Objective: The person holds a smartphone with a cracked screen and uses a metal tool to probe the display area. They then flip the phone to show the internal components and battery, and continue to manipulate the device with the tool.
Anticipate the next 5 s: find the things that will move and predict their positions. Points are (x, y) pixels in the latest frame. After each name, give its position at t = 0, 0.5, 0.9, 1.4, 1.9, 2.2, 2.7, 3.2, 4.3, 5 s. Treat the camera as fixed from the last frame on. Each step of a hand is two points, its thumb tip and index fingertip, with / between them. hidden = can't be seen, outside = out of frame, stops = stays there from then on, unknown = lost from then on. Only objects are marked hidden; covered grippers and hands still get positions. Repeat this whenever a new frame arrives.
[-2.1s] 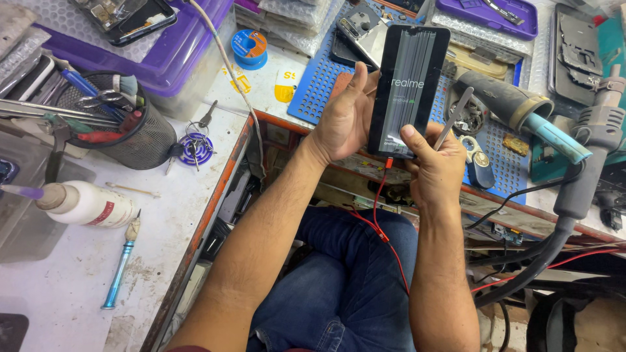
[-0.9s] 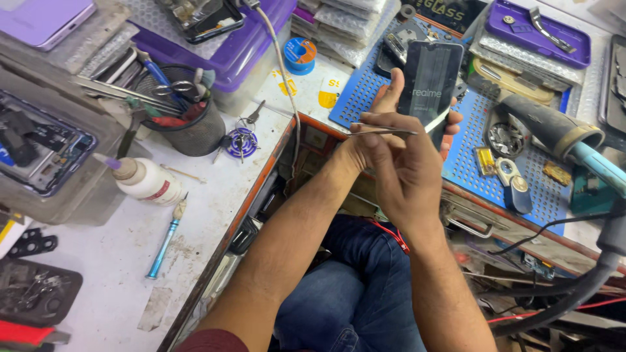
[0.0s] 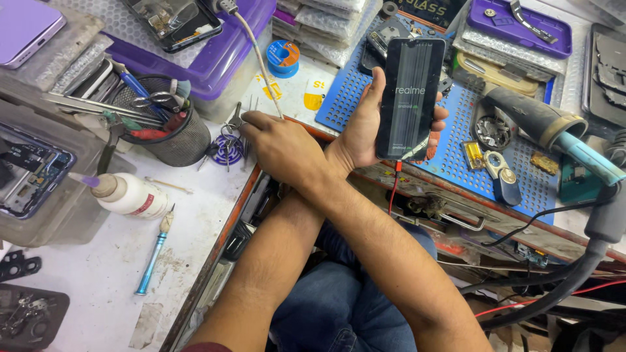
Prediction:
metal tweezers: (251, 110) (247, 130) stops
left hand: (370, 66)/(439, 93) (367, 65)/(438, 95) (371, 71)/(444, 93) (377, 71)/(449, 96) (376, 69)/(446, 97) (378, 71)/(446, 98) (377, 70)/(446, 103) (378, 71)/(447, 106) (378, 74)/(446, 99) (374, 72)/(440, 98)
right hand: (258, 143)/(243, 129) (291, 196)/(282, 174) (323, 280)/(321, 272) (320, 290)/(319, 268) stops

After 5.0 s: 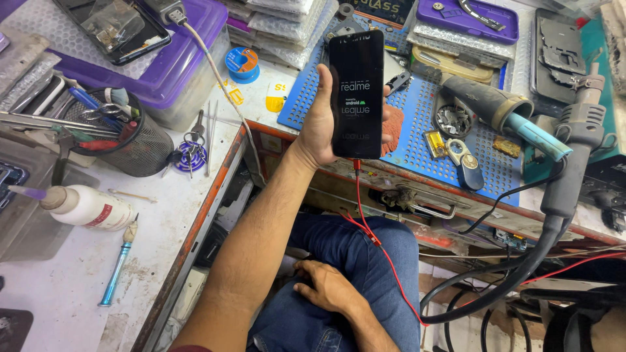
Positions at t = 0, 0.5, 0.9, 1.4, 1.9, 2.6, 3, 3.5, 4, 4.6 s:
black realme smartphone: (357, 95) (320, 100) (313, 105) (315, 104) (314, 106) (312, 107) (312, 109) (317, 109) stops
black and silver phone frame: (394, 71) (394, 71) (394, 71) (394, 71) (394, 71) (364, 46) (362, 48) (365, 51) (360, 52) (344, 49)
small purple fingerprint sensor: hidden (327, 73) (315, 76) (319, 75) (316, 77) (315, 77) (317, 81) (321, 81) stops
left hand: (316, 68)/(384, 88) (334, 83)/(341, 102) (319, 77)/(343, 101) (322, 74)/(374, 82) (319, 75)/(368, 88) (328, 78)/(338, 105) (326, 77)/(339, 108) (328, 74)/(343, 108) (329, 76)/(343, 108) (335, 90)/(349, 107)
right hand: (297, 287)/(298, 266) (297, 288)/(297, 266) (298, 288)/(297, 267) (298, 287)/(298, 266) (295, 295)/(292, 273) (355, 79)/(379, 30) (362, 74)/(381, 20) (371, 78)/(366, 23) (362, 73)/(358, 17) (340, 85)/(341, 51)

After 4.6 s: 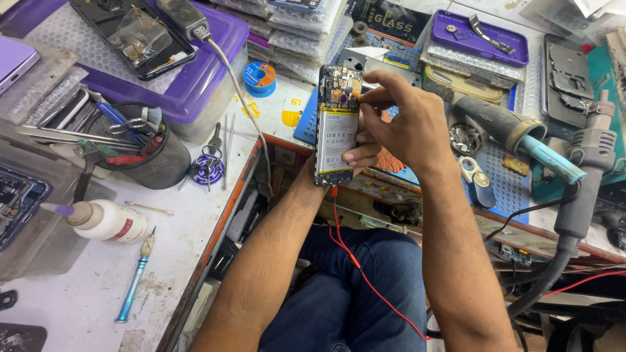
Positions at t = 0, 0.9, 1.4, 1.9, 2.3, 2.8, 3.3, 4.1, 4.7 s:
black realme smartphone: (337, 125) (335, 124) (336, 124) (332, 125) (333, 126) (338, 126) (352, 120) (371, 118) (379, 125)
small purple fingerprint sensor: (343, 98) (340, 96) (339, 94) (352, 88) (362, 82) (375, 76) (375, 76) hidden hidden
left hand: (354, 109)/(368, 126) (354, 105)/(372, 123) (354, 105)/(371, 121) (344, 98)/(378, 109) (343, 98)/(377, 109) (345, 98)/(379, 106) (337, 91)/(378, 99) (327, 93)/(380, 82) (344, 90)/(402, 102)
right hand: (363, 106)/(367, 75) (355, 107)/(357, 76) (358, 98)/(376, 75) (409, 58)/(417, 34) (397, 66)/(403, 39) (328, 198)/(362, 151) (345, 185)/(367, 133) (407, 145)/(403, 117) (429, 133)/(416, 114)

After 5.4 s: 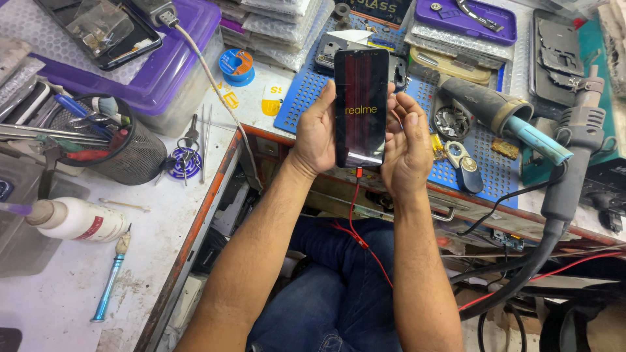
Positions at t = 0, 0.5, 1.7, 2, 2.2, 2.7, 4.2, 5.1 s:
black realme smartphone: (361, 109) (362, 108) (373, 94) (380, 89) (382, 87) (379, 93) (383, 88) (383, 89)
left hand: (327, 78)/(381, 78) (329, 77)/(386, 79) (338, 61)/(393, 58) (338, 59)/(391, 73) (352, 67)/(375, 69) (353, 91)/(358, 68) (353, 81)/(368, 91) (352, 81)/(365, 94)
right hand: (416, 114)/(400, 96) (418, 115)/(402, 96) (375, 125)/(369, 106) (380, 122)/(377, 104) (379, 118)/(374, 105) (380, 120)/(376, 108) (414, 109)/(384, 104) (414, 110)/(386, 103)

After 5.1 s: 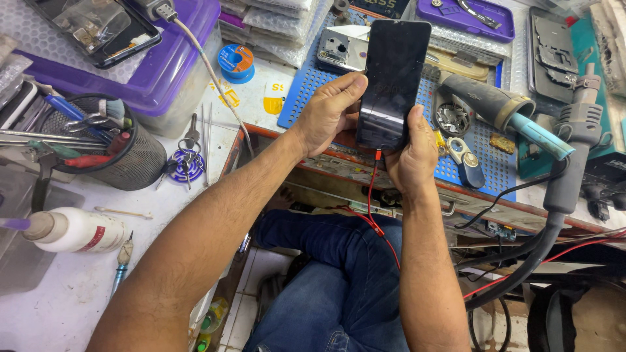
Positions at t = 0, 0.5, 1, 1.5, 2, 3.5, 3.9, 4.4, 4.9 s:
black realme smartphone: (392, 85) (392, 85) (392, 85) (391, 86) (392, 86) (383, 86) (407, 87) (369, 82) (379, 76)
left hand: (362, 78)/(375, 90) (362, 77)/(372, 93) (361, 78)/(374, 91) (362, 78)/(374, 94) (362, 78)/(372, 95) (355, 75)/(379, 87) (377, 113)/(397, 75) (353, 82)/(390, 85) (354, 76)/(391, 82)
right hand: (423, 107)/(393, 99) (422, 107)/(392, 101) (422, 107)/(393, 101) (421, 107)/(391, 102) (421, 108)/(392, 101) (372, 148)/(381, 104) (383, 150)/(411, 96) (413, 122)/(406, 90) (397, 122)/(408, 92)

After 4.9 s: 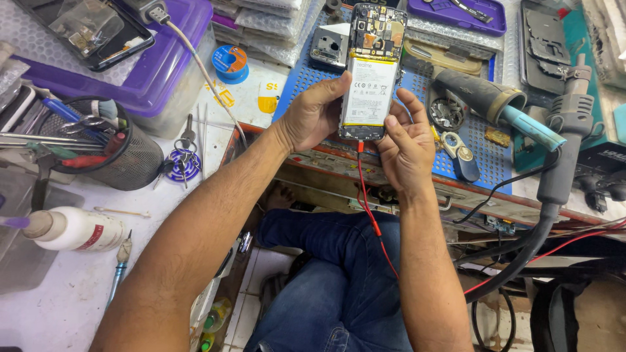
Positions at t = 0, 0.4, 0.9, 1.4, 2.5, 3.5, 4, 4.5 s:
black realme smartphone: (372, 73) (370, 75) (369, 75) (354, 74) (353, 80) (340, 72) stops
red charging cable: (375, 226) (375, 226) (375, 226) (375, 226) (359, 219) (360, 224) (354, 223) (355, 221)
left hand: (345, 74)/(383, 79) (345, 74)/(380, 79) (348, 81)/(376, 77) (348, 84)/(363, 63) (360, 97)/(359, 62) (318, 54)/(360, 64) (318, 61)/(360, 74) (316, 62)/(359, 71)
right hand: (391, 119)/(401, 90) (390, 119)/(399, 91) (390, 120)/(399, 92) (370, 118)/(373, 102) (367, 141)/(399, 119) (342, 145)/(354, 132) (328, 137)/(337, 131) (327, 140)/(334, 119)

